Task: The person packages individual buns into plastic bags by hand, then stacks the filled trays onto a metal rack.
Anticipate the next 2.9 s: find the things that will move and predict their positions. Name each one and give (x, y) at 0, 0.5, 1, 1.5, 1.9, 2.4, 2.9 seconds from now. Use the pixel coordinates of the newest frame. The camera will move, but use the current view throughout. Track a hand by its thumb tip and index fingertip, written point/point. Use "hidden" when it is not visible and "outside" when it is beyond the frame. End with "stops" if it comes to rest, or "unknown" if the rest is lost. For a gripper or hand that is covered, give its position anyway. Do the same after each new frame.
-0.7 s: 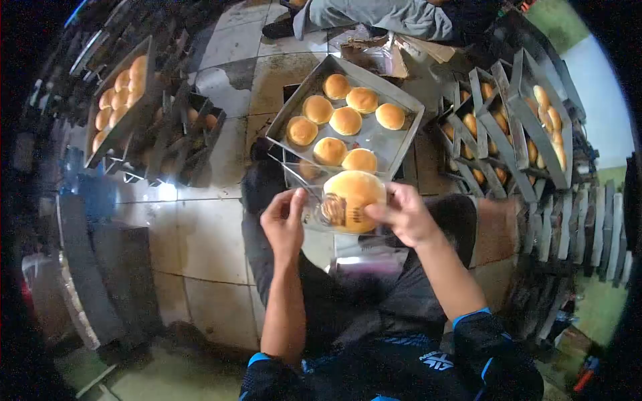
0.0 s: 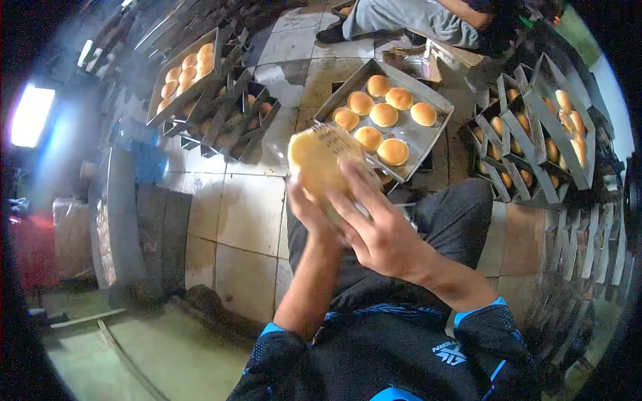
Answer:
bun in clear printed plastic bag: (323, 162) (293, 166) (319, 187) (278, 171) (303, 205) (332, 159) (403, 119)
left hand: (280, 177)/(311, 148) (265, 171)/(294, 154) (306, 204)/(310, 201) (284, 205)/(283, 207) (288, 239)/(292, 246) (279, 175)/(280, 172) (374, 221)/(376, 211)
right hand: (349, 227)/(325, 193) (368, 303)/(367, 298) (350, 182)/(347, 178) (315, 185)/(322, 182) (340, 212)/(348, 224) (342, 180)/(349, 159) (394, 205)/(396, 201)

